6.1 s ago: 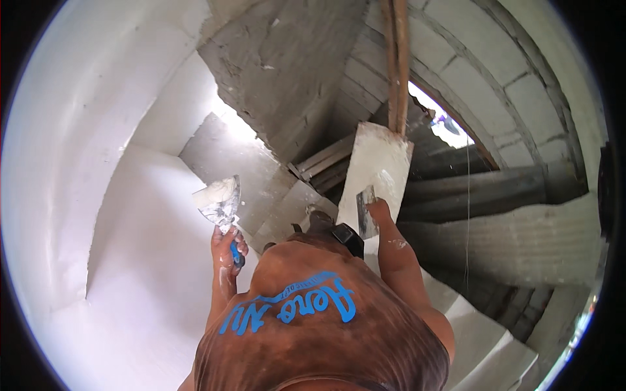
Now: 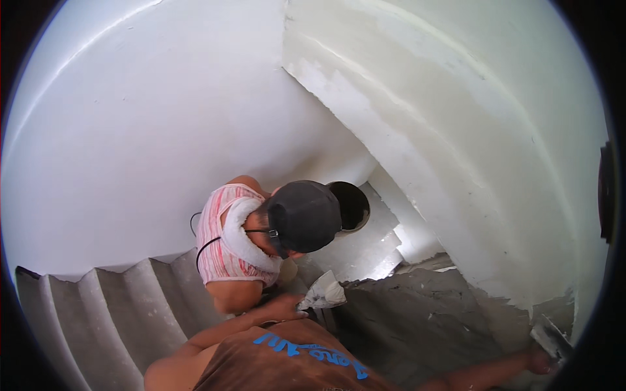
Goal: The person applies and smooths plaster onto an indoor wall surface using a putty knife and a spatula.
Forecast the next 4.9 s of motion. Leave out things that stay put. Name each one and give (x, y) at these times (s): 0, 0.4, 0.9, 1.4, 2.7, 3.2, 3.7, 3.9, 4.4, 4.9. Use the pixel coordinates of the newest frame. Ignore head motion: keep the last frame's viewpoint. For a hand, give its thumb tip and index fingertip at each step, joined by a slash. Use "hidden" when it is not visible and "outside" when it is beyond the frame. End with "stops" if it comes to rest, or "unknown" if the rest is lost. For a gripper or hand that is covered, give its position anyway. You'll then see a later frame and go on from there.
blue-handled putty knife: (319, 295) (328, 300) (320, 285) (278, 248) (278, 283) (258, 256) (248, 208) (247, 212) (248, 217) (252, 215)
rectangular plastering trowel: (551, 340) (551, 336) (560, 327) (453, 139) (511, 299) (491, 385) (485, 267) (401, 146) (363, 126) (355, 205)
left hand: (306, 317)/(306, 302) (310, 316)/(315, 303) (301, 300)/(306, 286) (253, 262)/(261, 251) (251, 292)/(263, 278) (241, 272)/(248, 265) (238, 230)/(239, 225) (237, 234)/(239, 228) (239, 240)/(241, 233) (240, 239)/(243, 233)
right hand: (555, 332)/(560, 339) (556, 329)/(559, 336) (554, 324)/(562, 331) (459, 191)/(463, 159) (475, 315)/(480, 286) (495, 382)/(506, 384) (450, 258)/(491, 273) (362, 153)/(413, 144) (338, 137)/(334, 93) (341, 210)/(345, 178)

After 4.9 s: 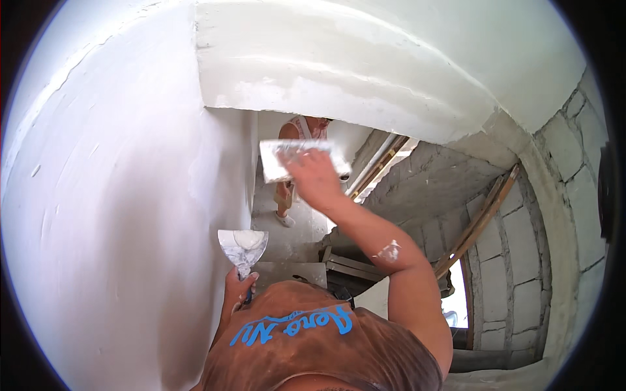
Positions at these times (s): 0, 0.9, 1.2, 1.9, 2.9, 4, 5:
rectangular plastering trowel: (303, 159) (252, 27) (304, 54) (253, 65) (296, 63) (373, 121) (369, 280)
right hand: (298, 172)/(282, 152) (249, 47)/(233, 45) (303, 73)/(280, 64) (249, 84)/(214, 75) (293, 84)/(270, 68) (369, 135)/(346, 119) (370, 287)/(371, 281)

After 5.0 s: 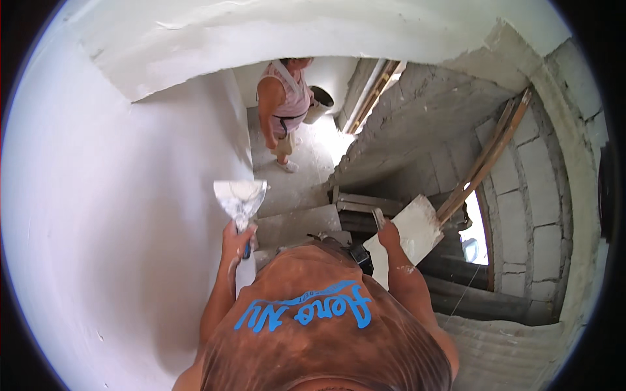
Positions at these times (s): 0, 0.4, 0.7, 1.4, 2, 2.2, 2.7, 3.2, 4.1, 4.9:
blue-handled putty knife: (241, 205) (321, 97) (319, 85) (236, 215) (263, 172) (262, 192) (247, 186) (263, 181) (257, 179) (256, 180)
rectangular plastering trowel: (380, 222) (371, 290) (375, 274) (477, 65) (445, 51) (490, 69) (432, 26) (323, 169) (482, 45) (411, 46)
left hand: (256, 222)/(252, 219) (330, 107)/(326, 107) (326, 101)/(322, 100) (250, 230)/(246, 226) (273, 196)/(268, 190) (274, 215)/(268, 208) (259, 208)/(255, 201) (278, 204)/(273, 199) (273, 202)/(266, 197) (271, 204)/(266, 196)
right hand: (381, 229)/(383, 223) (371, 286)/(374, 285) (375, 274)/(377, 271) (481, 54)/(485, 54) (438, 46)/(451, 37) (493, 58)/(498, 57) (424, 30)/(432, 17) (327, 184)/(303, 170) (478, 57)/(483, 47) (409, 68)/(419, 42)

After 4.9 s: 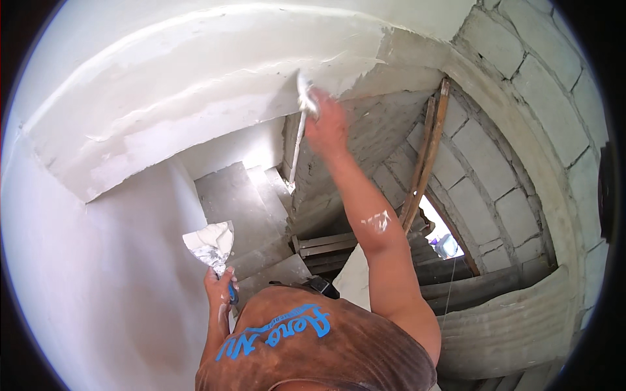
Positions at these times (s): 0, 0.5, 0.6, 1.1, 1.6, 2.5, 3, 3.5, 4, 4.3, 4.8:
blue-handled putty knife: (213, 250) (212, 252) (209, 253) (212, 250) (211, 249) (215, 253) (217, 249) (213, 237) (200, 235) (214, 237) (206, 239)
rectangular plastering trowel: (307, 96) (353, 71) (346, 107) (324, 105) (313, 69) (335, 137) (287, 104) (253, 217) (294, 112) (295, 89) (279, 103)
left hand: (231, 268)/(226, 262) (230, 270)/(225, 265) (229, 271)/(223, 266) (231, 268)/(224, 262) (230, 269)/(224, 263) (233, 271)/(228, 266) (236, 270)/(230, 265) (236, 254)/(232, 252) (223, 253)/(217, 250) (234, 259)/(229, 254) (228, 259)/(222, 257)
right hand: (311, 116)/(312, 90) (351, 89)/(333, 67) (343, 125)/(328, 105) (321, 123)/(304, 102) (310, 86)/(288, 65) (333, 150)/(318, 130) (285, 121)/(260, 106) (267, 230)/(238, 227) (304, 130)/(275, 115) (293, 107)/(271, 88) (277, 121)/(255, 106)

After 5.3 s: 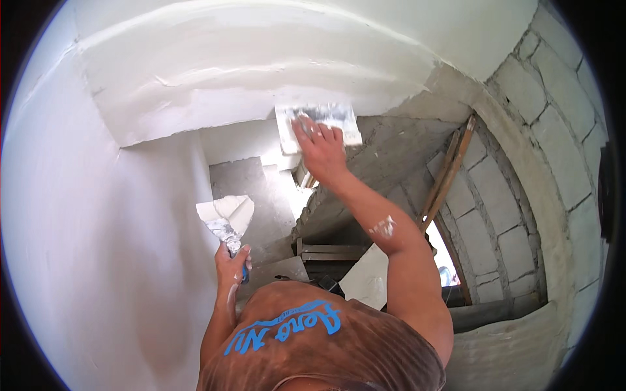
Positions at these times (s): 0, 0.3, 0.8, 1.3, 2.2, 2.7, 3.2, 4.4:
blue-handled putty knife: (227, 223) (223, 225) (233, 222) (225, 212) (228, 221) (220, 229) (209, 235) (203, 236)
rectangular plastering trowel: (318, 127) (306, 80) (287, 199) (307, 210) (388, 85) (355, 84) (327, 76) (264, 122)
left hand: (247, 247)/(241, 242) (242, 249)/(237, 246) (249, 246)/(244, 243) (246, 236)/(239, 234) (248, 246)/(242, 239) (241, 254)/(233, 246) (232, 258)/(224, 251) (224, 258)/(218, 254)
right hand: (311, 138)/(295, 119) (298, 97)/(282, 73) (297, 214)/(280, 199) (318, 225)/(293, 218) (380, 103)/(377, 78) (350, 102)/(337, 79) (324, 98)/(304, 70) (262, 140)/(239, 124)

